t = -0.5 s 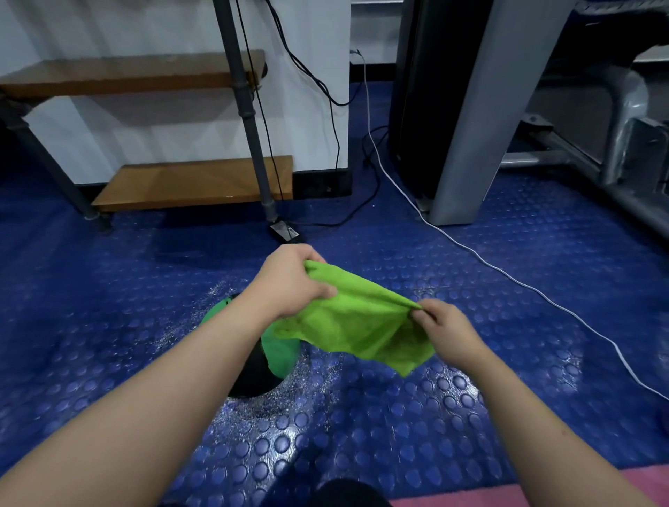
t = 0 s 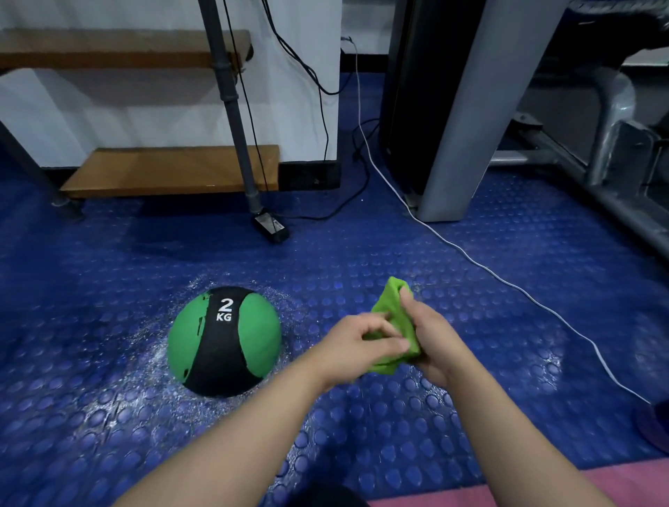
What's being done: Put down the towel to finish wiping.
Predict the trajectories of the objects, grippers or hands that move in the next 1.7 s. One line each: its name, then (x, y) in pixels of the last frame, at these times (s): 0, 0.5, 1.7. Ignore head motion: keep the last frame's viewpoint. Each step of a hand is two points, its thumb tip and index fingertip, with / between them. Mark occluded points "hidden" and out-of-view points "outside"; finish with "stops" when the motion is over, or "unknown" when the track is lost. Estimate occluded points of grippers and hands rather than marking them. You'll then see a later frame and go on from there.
green towel: (394, 324) (381, 357) (397, 364)
left hand: (410, 344)/(405, 347) (361, 357)/(367, 351) (388, 418)/(386, 383)
right hand: (393, 296)/(380, 314) (401, 331)/(391, 331) (415, 395)/(410, 359)

